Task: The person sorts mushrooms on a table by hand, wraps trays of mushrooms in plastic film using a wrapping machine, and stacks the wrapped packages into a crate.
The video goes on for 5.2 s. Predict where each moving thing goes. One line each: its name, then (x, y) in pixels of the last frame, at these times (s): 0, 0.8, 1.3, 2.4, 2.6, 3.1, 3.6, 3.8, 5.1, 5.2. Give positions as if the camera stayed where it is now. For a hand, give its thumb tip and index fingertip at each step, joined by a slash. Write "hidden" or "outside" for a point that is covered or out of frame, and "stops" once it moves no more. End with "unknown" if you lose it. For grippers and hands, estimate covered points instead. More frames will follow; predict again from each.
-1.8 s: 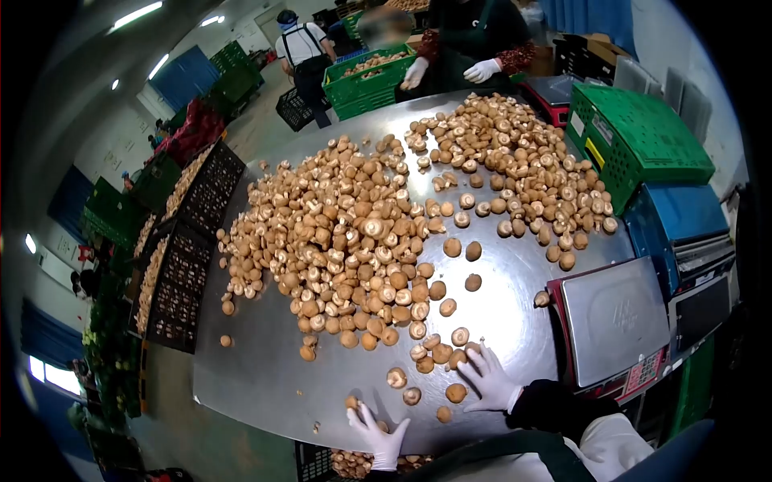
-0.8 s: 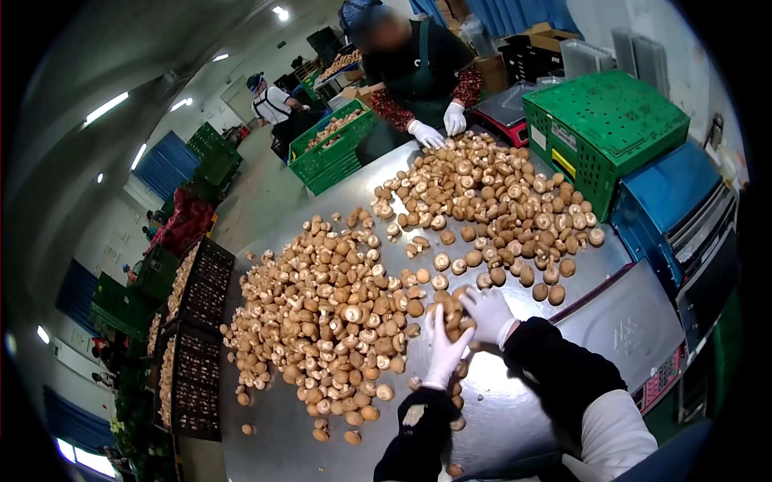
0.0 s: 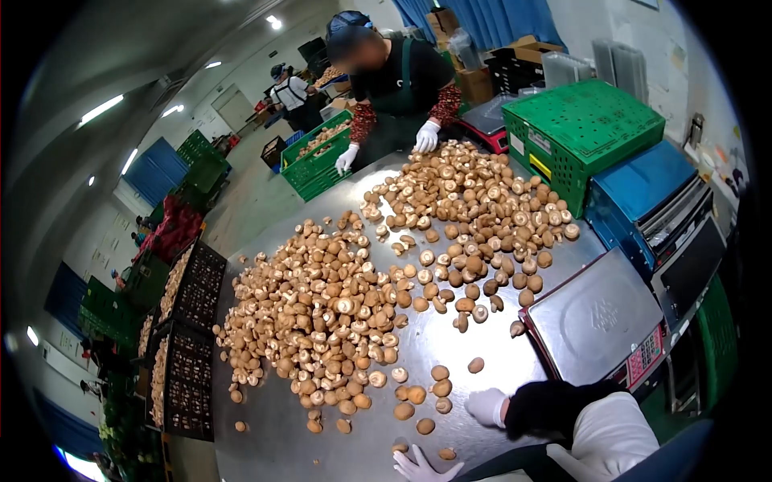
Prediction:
left hand: (450, 459)/(410, 443) (380, 401)/(360, 391) (382, 442)/(365, 435) unknown
right hand: (475, 412)/(475, 412) (429, 439)/(413, 432) (447, 294)/(438, 292) unknown

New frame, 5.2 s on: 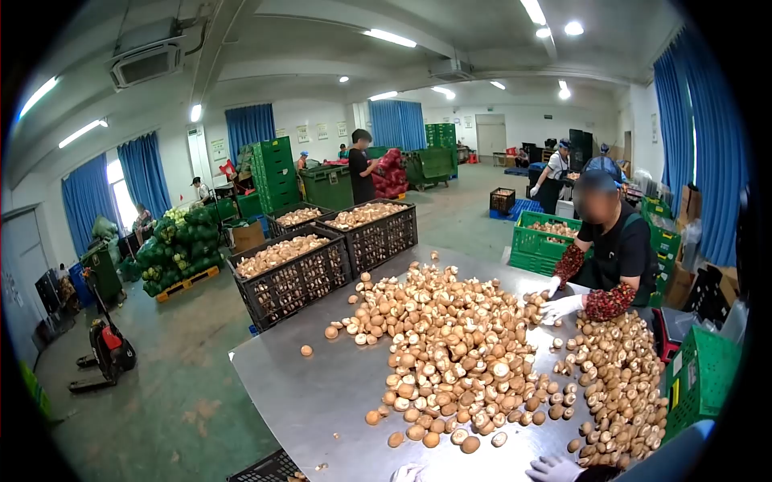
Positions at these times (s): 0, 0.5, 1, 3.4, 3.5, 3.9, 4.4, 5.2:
left hand: (414, 478)/(420, 469) (400, 462)/(402, 452) (363, 385)/(357, 375) unknown
right hand: outside/(538, 472) (592, 422)/(592, 412) (563, 390)/(567, 379) unknown

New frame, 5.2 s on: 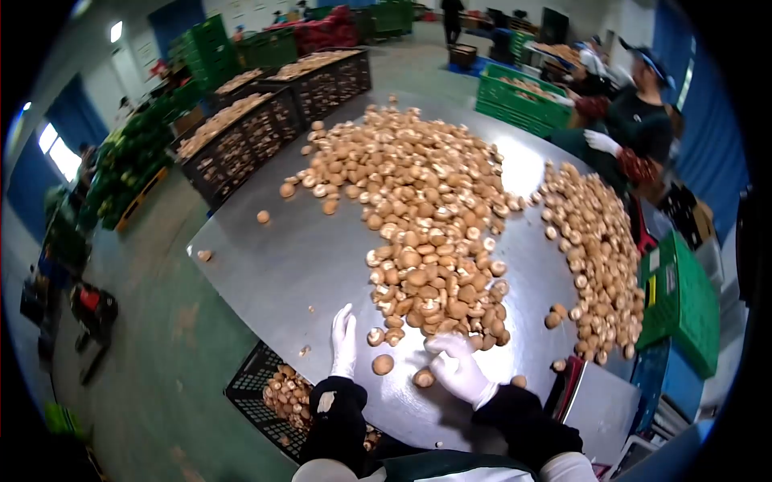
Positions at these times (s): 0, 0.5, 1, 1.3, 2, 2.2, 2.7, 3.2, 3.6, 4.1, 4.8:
small cluster of brown mushrooms: hidden hidden (463, 355) (459, 360) (473, 384) (498, 379) (503, 389) (546, 340) (565, 319) (582, 297) hidden
left hand: (352, 318)/(348, 306) (442, 390)/(451, 375) (440, 373)/(433, 341) (451, 404)/(455, 382) (458, 399)/(452, 355) (495, 374)/(490, 347) (428, 355)/(432, 341) (430, 402)/(433, 379) (432, 401)/(431, 378) (426, 385)/(424, 363) (444, 323)/(437, 298)
right hand: (433, 365)/(430, 347) (472, 387)/(467, 371) (478, 350)/(496, 319) (458, 388)/(457, 363) (443, 442)/(454, 412) (445, 446)/(443, 426) (454, 443)/(445, 428) (533, 345)/(538, 336) (479, 392)/(471, 377) (553, 303)/(555, 298) (457, 325)/(469, 290)

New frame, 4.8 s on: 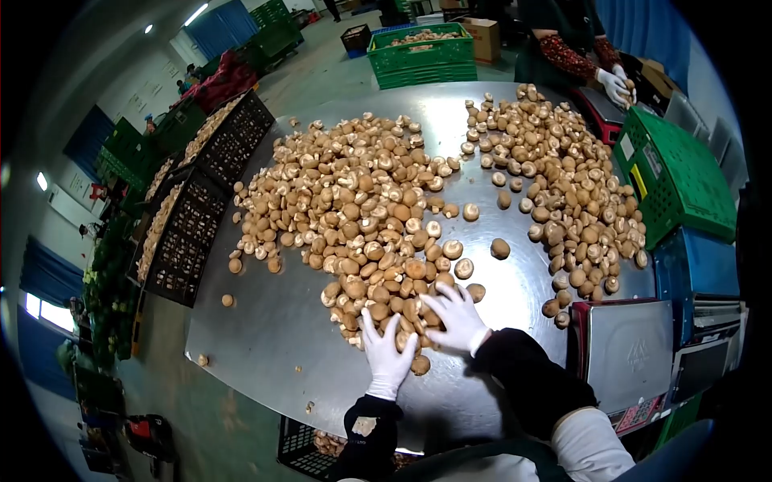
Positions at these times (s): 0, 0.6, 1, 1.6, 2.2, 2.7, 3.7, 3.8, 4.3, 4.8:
small brown mushroom: hidden hidden hidden hidden hidden hidden (324, 413) (298, 429) hidden hidden
round brown mushroom: hidden hidden hidden hidden hidden hidden (437, 412) (437, 412) (398, 386) (352, 362)
small cluster of brown mushrooms: hidden hidden hidden hidden (461, 353) (468, 361) (476, 363) stops
left hand: (413, 337)/(394, 316) (424, 380)/(398, 358) (419, 400)/(414, 386) (324, 402)/(321, 393) (396, 425)/(360, 398) (470, 400)/(451, 355) (329, 412)/(322, 404) (302, 428)/(285, 420) (312, 426)/(295, 414) (374, 374)/(354, 356)
right hand: (428, 333)/(425, 293) (427, 370)/(420, 327) (454, 404)/(445, 383) (393, 366)/(385, 354) (414, 409)/(396, 384) (479, 366)/(487, 329) (478, 419)/(470, 410) (470, 415)/(462, 404) (411, 422)/(399, 412) (438, 427)/(427, 422)

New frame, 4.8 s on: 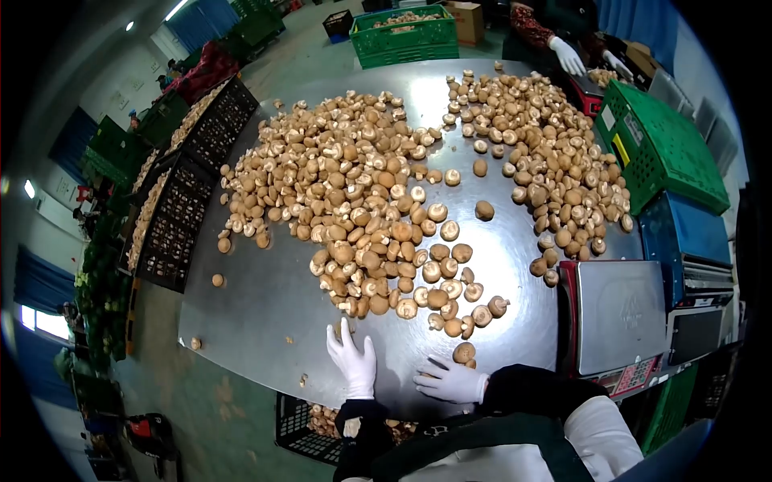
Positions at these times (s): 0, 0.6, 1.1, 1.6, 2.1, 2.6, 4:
small cluster of brown mushrooms: (464, 319) (464, 319) (506, 242) hidden hidden hidden hidden
small brown mushroom: hidden hidden hidden hidden (393, 314) (397, 367) hidden
left hand: (366, 340)/(345, 322) (281, 405)/(264, 400) (307, 378)/(285, 369) (385, 250)/(365, 228) (419, 338)/(418, 322) (422, 378)/(401, 359) (413, 389)/(382, 352)
right hand: (434, 392)/(423, 387) (440, 371)/(423, 365) (498, 254)/(494, 247) (399, 240)/(398, 213) (451, 302)/(444, 277) (401, 261)/(393, 249) (489, 377)/(492, 350)

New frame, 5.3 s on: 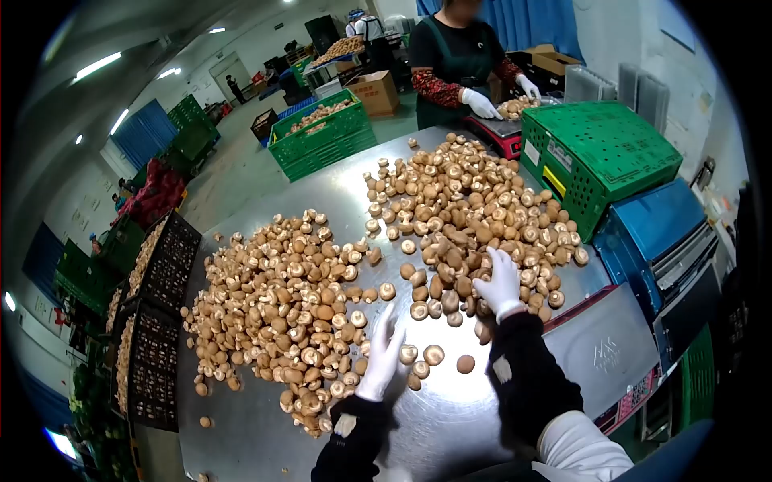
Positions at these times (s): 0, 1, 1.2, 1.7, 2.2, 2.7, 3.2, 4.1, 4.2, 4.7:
handful of brown mushrooms: (456, 287) (434, 255) (428, 239) hidden hidden hidden hidden hidden hidden hidden
handful of brown mushrooms: hidden hidden hidden hidden (361, 405) (356, 426) (385, 444) (418, 401) (433, 385) (459, 288)
left hand: (405, 328)/(393, 305) (305, 439)/(293, 431) (292, 441)/(276, 436) (302, 386)/(279, 378) (378, 425)/(361, 405) (352, 435)/(330, 424) (389, 471)/(355, 452) (433, 417)/(401, 394) (449, 402)/(422, 375) (410, 347)/(396, 323)
right hand: (475, 279)/(489, 248) (429, 280)/(424, 272) (435, 254)/(426, 245) (345, 327)/(338, 307) (392, 423)/(378, 408) (355, 423)/(341, 402) (435, 445)/(418, 419) (422, 410)/(431, 379) (439, 390)/(449, 364) (478, 257)/(488, 233)

